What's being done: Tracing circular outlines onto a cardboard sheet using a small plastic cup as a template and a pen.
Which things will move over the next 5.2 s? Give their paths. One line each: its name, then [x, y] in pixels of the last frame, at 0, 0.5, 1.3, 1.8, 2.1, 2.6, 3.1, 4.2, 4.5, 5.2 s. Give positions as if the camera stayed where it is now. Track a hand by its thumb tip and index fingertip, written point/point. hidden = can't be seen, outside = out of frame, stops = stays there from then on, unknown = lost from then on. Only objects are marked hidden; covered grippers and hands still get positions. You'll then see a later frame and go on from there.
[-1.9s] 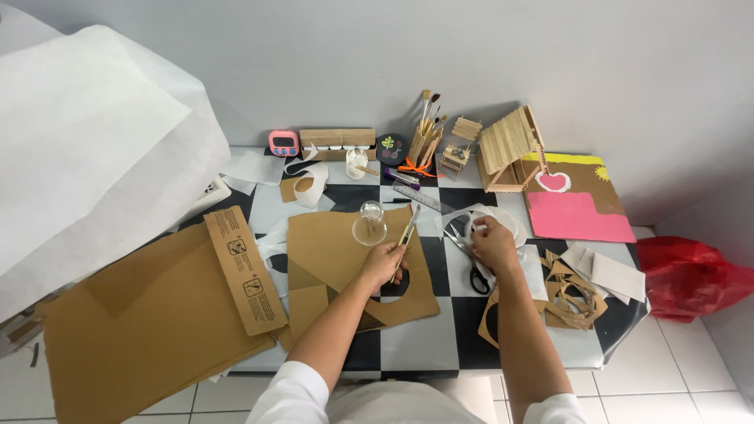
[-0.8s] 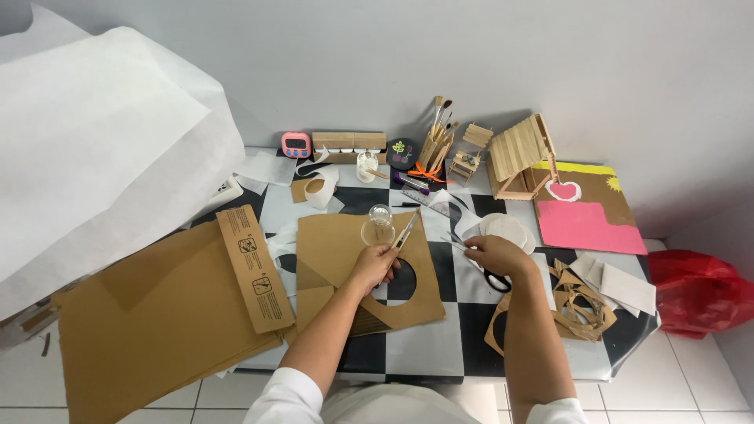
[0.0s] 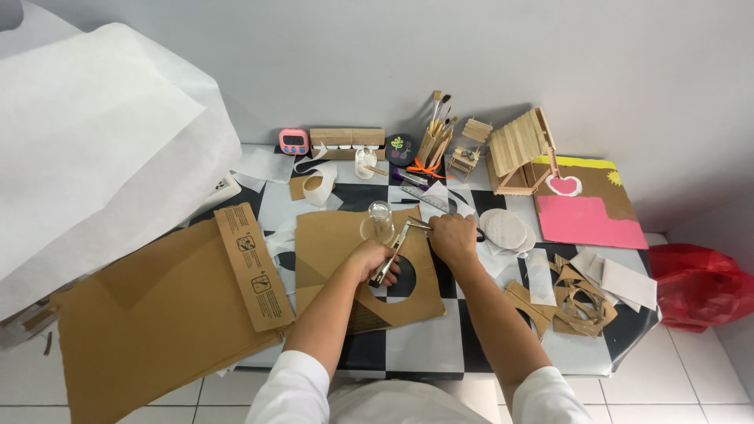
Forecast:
cream utility knife: [390, 257] [391, 256] [391, 255] [392, 256] [392, 256] [392, 257] [393, 255] [395, 252] [398, 233] [393, 238]
black-handled scissors: [429, 227] [429, 224] [437, 228] [437, 229] [437, 230] [436, 232] [437, 231] [440, 229] [461, 235] [435, 237]
left hand: [396, 250]/[398, 261] [395, 250]/[400, 261] [395, 249]/[399, 260] [396, 249]/[399, 260] [396, 249]/[399, 261] [397, 250]/[399, 261] [397, 249]/[399, 260] [400, 249]/[400, 257] [386, 255]/[391, 241] [390, 250]/[396, 239]

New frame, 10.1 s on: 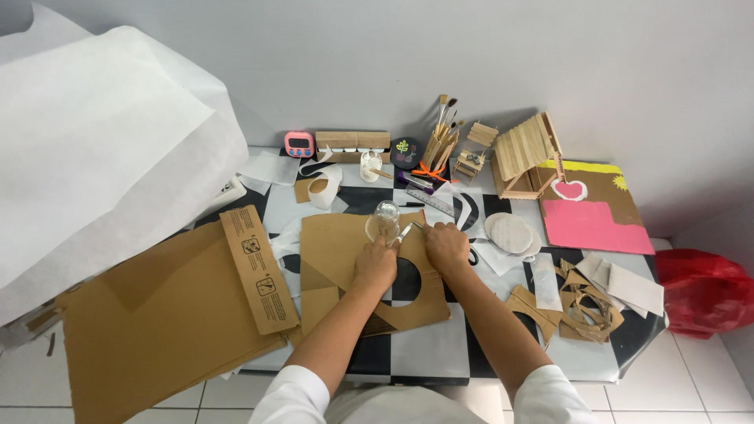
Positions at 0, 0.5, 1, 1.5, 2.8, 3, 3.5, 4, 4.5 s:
cream utility knife: [398, 240] [401, 253] [409, 250] stops
left hand: [391, 252]/[397, 243] [392, 254]/[401, 249] [397, 258]/[398, 256] stops

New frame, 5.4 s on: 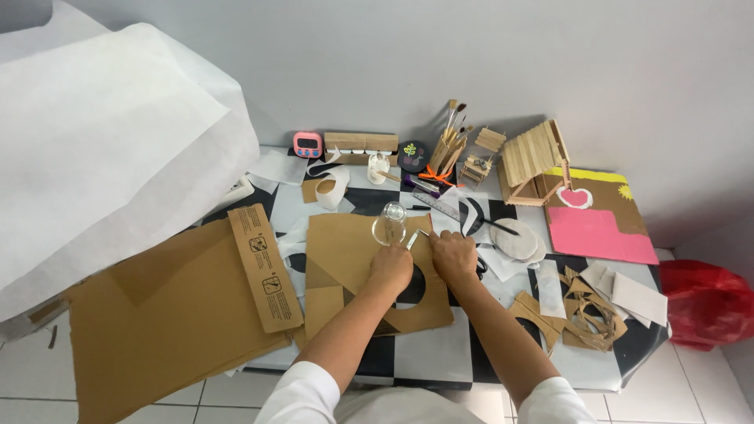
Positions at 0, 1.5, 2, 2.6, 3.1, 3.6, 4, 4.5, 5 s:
clear plastic cup: [390, 225] [390, 225] [394, 221] [389, 231] [387, 233] [391, 236] [389, 233] [387, 236] [395, 240]
cream utility knife: [410, 244] [461, 268] [494, 259] stops
black-handled scissors: [447, 247] [489, 233] stops
black pen: hidden [431, 206] [419, 212] [437, 197] [428, 219] [426, 222] [429, 240] [431, 249] [436, 250]
left hand: [400, 258]/[400, 260] [399, 262]/[394, 264] [406, 231]/[392, 188] [395, 247]/[373, 202] [392, 255]/[369, 204] [396, 257]/[374, 206] [392, 256]/[375, 206] [394, 260]/[376, 208] [400, 234]/[405, 227]
right hand: [442, 245]/[434, 239] [439, 282]/[452, 279] [433, 210]/[424, 206] [450, 217]/[439, 203] [442, 217]/[445, 209] [419, 230]/[418, 210] [421, 239]/[422, 237] [423, 246]/[423, 246] [426, 248]/[426, 244]

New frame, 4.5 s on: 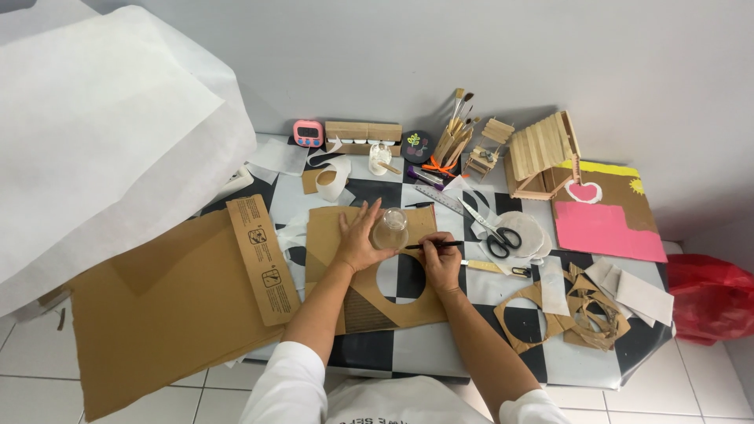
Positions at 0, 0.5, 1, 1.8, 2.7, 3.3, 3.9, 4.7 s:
clear plastic cup: [390, 228] [398, 233] [399, 235] [400, 236] [401, 236] hidden hidden [401, 243]
black pen: [434, 245] [439, 247] [438, 245] [433, 249] [435, 220] [431, 196] [413, 191] [412, 194]
left hand: [396, 254]/[379, 200] [402, 229]/[408, 222] [404, 231]/[410, 220] [403, 231]/[408, 221] [403, 231]/[411, 219] [404, 231]/[411, 219] [400, 231]/[408, 220] [378, 240]/[384, 223]
right hand: [426, 240]/[426, 240] [429, 242]/[429, 238] [428, 247]/[431, 241] [421, 249]/[423, 245] [424, 223]/[427, 219] [417, 210]/[419, 203] [401, 205]/[403, 197] [400, 204]/[403, 196]

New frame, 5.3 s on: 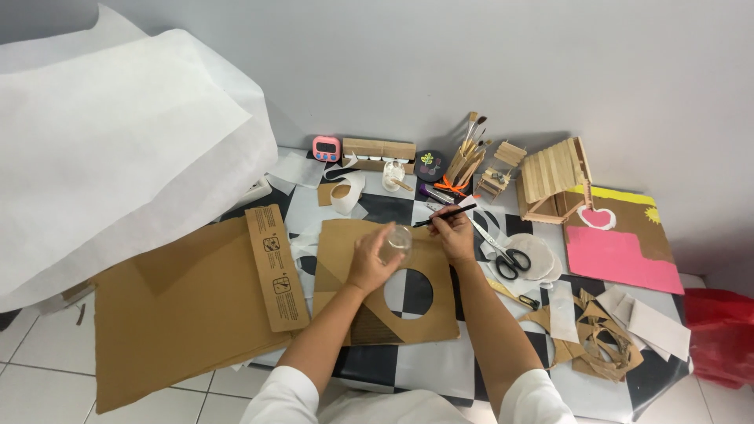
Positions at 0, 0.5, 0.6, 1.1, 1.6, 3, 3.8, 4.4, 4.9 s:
black pen: [445, 216] [450, 234] [449, 234] [449, 233] [430, 214] [440, 241] [430, 270] [432, 268] [425, 272]
right hand: [434, 218]/[439, 213] [439, 237]/[443, 232] [440, 236]/[444, 231] [440, 236]/[444, 231] [414, 223]/[418, 216] [430, 242]/[431, 237] [420, 270]/[424, 267] [424, 267]/[426, 265] [415, 271]/[418, 270]

